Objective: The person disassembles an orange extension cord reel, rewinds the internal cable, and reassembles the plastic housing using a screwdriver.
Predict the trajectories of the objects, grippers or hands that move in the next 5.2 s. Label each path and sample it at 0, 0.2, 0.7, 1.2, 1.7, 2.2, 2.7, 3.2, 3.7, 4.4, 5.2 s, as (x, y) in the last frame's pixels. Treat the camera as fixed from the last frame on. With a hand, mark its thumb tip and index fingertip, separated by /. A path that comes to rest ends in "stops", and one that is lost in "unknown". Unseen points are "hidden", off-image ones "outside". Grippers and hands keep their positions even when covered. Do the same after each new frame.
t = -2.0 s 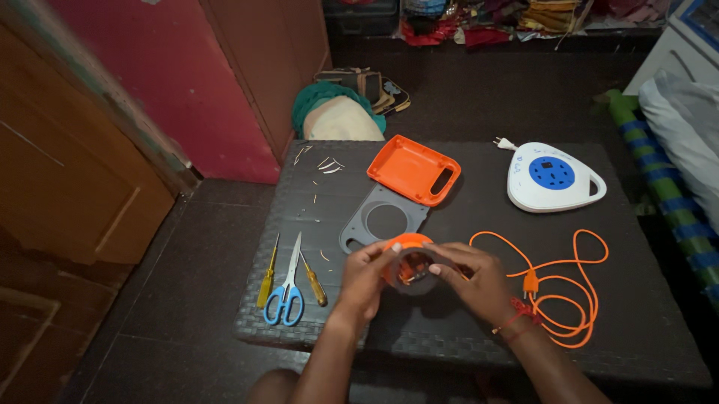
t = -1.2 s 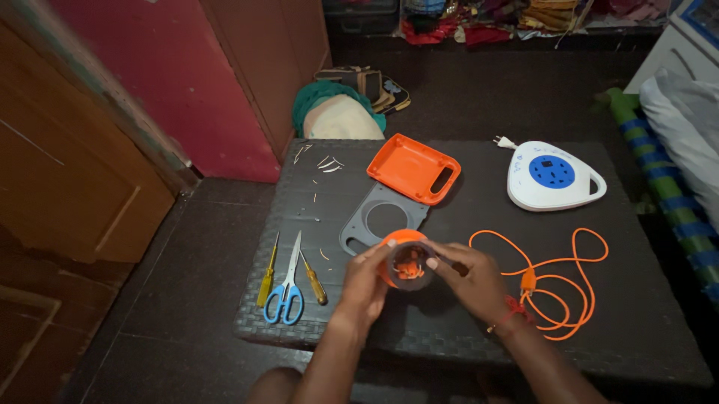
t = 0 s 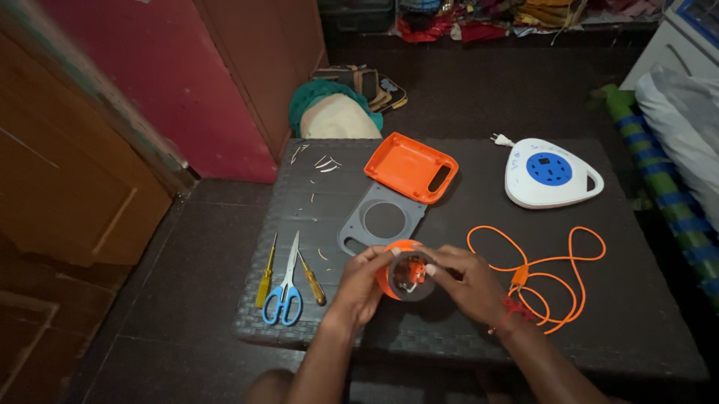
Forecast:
orange and gray cable spool: (407, 272) (407, 282) (400, 263) (405, 263) (417, 276) (411, 259) (413, 261) (413, 269) (407, 256) (407, 258) (412, 271)
orange cable with plug: (545, 279) (544, 278) (540, 275) (540, 272) (542, 271) (538, 271) (540, 269) (537, 268) (535, 266) (531, 267) (529, 267)
left hand: (393, 248)/(396, 250) (401, 257)/(409, 259) (381, 245)/(390, 244) (388, 244)/(396, 243) (402, 254)/(413, 252) (390, 244)/(398, 239) (395, 245)/(404, 242) (398, 250)/(409, 249) (384, 245)/(399, 240) (384, 246)/(393, 237) (411, 257)/(409, 236)

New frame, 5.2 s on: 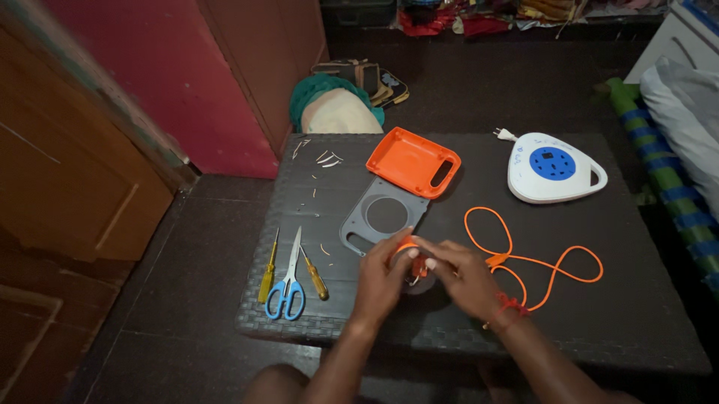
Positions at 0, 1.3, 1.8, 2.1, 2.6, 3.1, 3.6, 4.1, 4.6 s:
orange and gray cable spool: (413, 265) (323, 247) (390, 286) (396, 287) (394, 259) (385, 242) (394, 241) (407, 248) (412, 242)
orange cable with plug: (531, 260) (537, 246) (576, 273) (585, 272) (576, 275) (558, 262) stops
left hand: (413, 251)/(410, 229) (300, 233)/(312, 221) (390, 274)/(395, 261) (396, 279)/(401, 263) (373, 240)/(377, 226) (365, 228)/(369, 218) (375, 232)/(380, 221) (387, 236)/(398, 233) (391, 235)/(393, 234)
right hand: (426, 263)/(415, 234) (546, 258)/(558, 266) (462, 262)/(457, 233) (419, 277)/(403, 254) (423, 256)/(406, 236) (399, 249)/(401, 228) (419, 236)/(410, 220) (429, 244)/(419, 225) (434, 248)/(432, 228)

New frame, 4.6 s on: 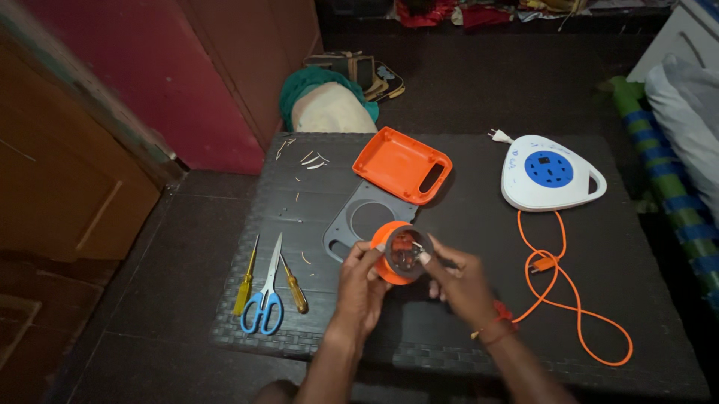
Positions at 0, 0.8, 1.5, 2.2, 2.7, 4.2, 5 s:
orange and gray cable spool: (400, 252) (397, 257) (389, 255) (387, 253) (398, 266) (391, 258) (390, 263)
orange cable with plug: (554, 283) (550, 284) (549, 286) (545, 285) (544, 284) (522, 273) (518, 272)
left hand: (378, 245)/(380, 244) (376, 243)/(382, 234) (366, 244)/(374, 239) (363, 242)/(374, 237) (380, 249)/(392, 244) (370, 247)/(382, 241) (372, 249)/(381, 243)
right hand: (423, 260)/(422, 238) (418, 262)/(414, 238) (411, 272)/(409, 240) (412, 264)/(407, 232) (420, 264)/(409, 242) (414, 261)/(411, 238) (416, 263)/(412, 245)

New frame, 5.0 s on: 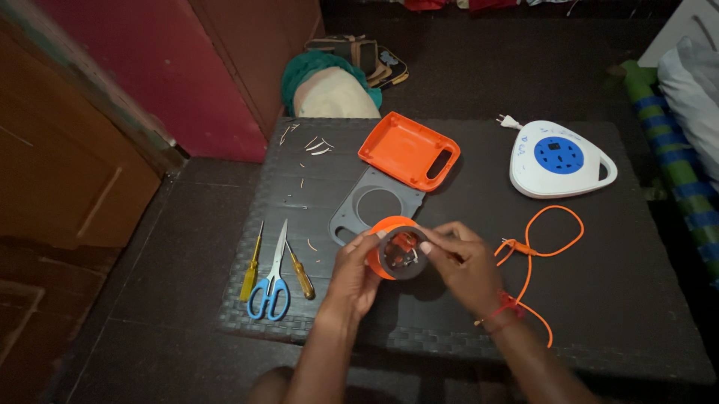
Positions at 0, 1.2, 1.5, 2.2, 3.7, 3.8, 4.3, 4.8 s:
orange cable with plug: (530, 257) (521, 254) (521, 253) (516, 255) (515, 258) (513, 259) (514, 261) (496, 278)
left hand: (380, 233)/(388, 228) (377, 230)/(377, 229) (393, 238)/(402, 233) (383, 234)/(390, 230) (372, 227)/(384, 223) (376, 228)/(388, 219) (389, 227)/(391, 214) (371, 229)/(362, 218)
right hand: (425, 248)/(421, 230) (419, 245)/(416, 223) (427, 249)/(415, 230) (426, 247)/(419, 228) (422, 247)/(418, 222) (425, 246)/(419, 222) (417, 244)/(413, 227) (400, 255)/(404, 237)

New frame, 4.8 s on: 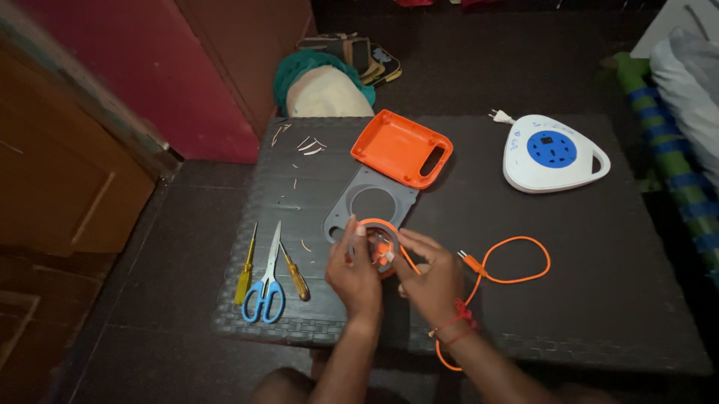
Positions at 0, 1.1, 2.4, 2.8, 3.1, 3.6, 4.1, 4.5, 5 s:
orange and gray cable spool: (375, 248) (388, 259) (386, 263) (371, 251) (365, 243) (395, 266) (365, 251) (379, 246) (387, 249)
orange cable with plug: (486, 276) (479, 284) (505, 277) (495, 288) (486, 299) (514, 302) (491, 309) (467, 307) (462, 328)
gray plastic housing cover: (370, 204) (370, 204) (370, 204) (370, 204) (385, 218) stops
left hand: (361, 230)/(353, 220) (383, 237)/(385, 218) (390, 241)/(393, 238) (354, 223)/(365, 229) (333, 229)/(350, 230) (394, 240)/(390, 221) (334, 227)/(358, 223) (349, 228)/(361, 214) (381, 235)/(385, 220)
right hand: (391, 256)/(395, 237) (398, 248)/(395, 239) (403, 252)/(393, 243) (396, 253)/(393, 232) (379, 261)/(386, 233) (411, 259)/(397, 241) (387, 264)/(381, 233) (392, 251)/(394, 220) (412, 245)/(409, 230)

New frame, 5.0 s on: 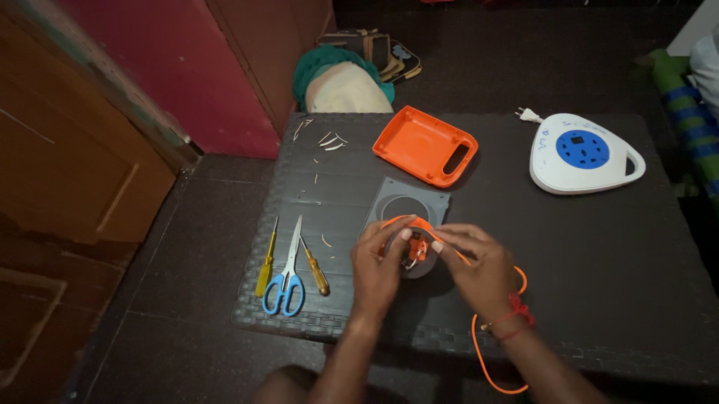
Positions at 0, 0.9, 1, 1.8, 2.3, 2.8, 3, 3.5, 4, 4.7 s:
orange and gray cable spool: (412, 247) (423, 262) (421, 266) (424, 272) (419, 252) (424, 245) (429, 269) (399, 247) (414, 250) (395, 247)
orange cable with plug: (489, 331) (483, 334) (483, 335) (484, 345) (457, 343) (436, 329) (430, 328) (433, 314) (433, 302) (432, 307)
left hand: (407, 232)/(411, 217) (429, 242)/(423, 215) (421, 238)/(424, 220) (431, 244)/(425, 222) (400, 224)/(413, 220) (401, 222)/(388, 197) (436, 243)/(428, 213) (375, 222)/(390, 216) (396, 225)/(404, 224) (373, 223)/(384, 222)
right hand: (437, 244)/(435, 228) (436, 252)/(425, 230) (434, 253)/(425, 231) (438, 255)/(425, 239) (431, 245)/(434, 226) (442, 250)/(437, 224) (441, 252)/(430, 239) (412, 262)/(418, 229) (433, 246)/(425, 224) (411, 259)/(419, 233)

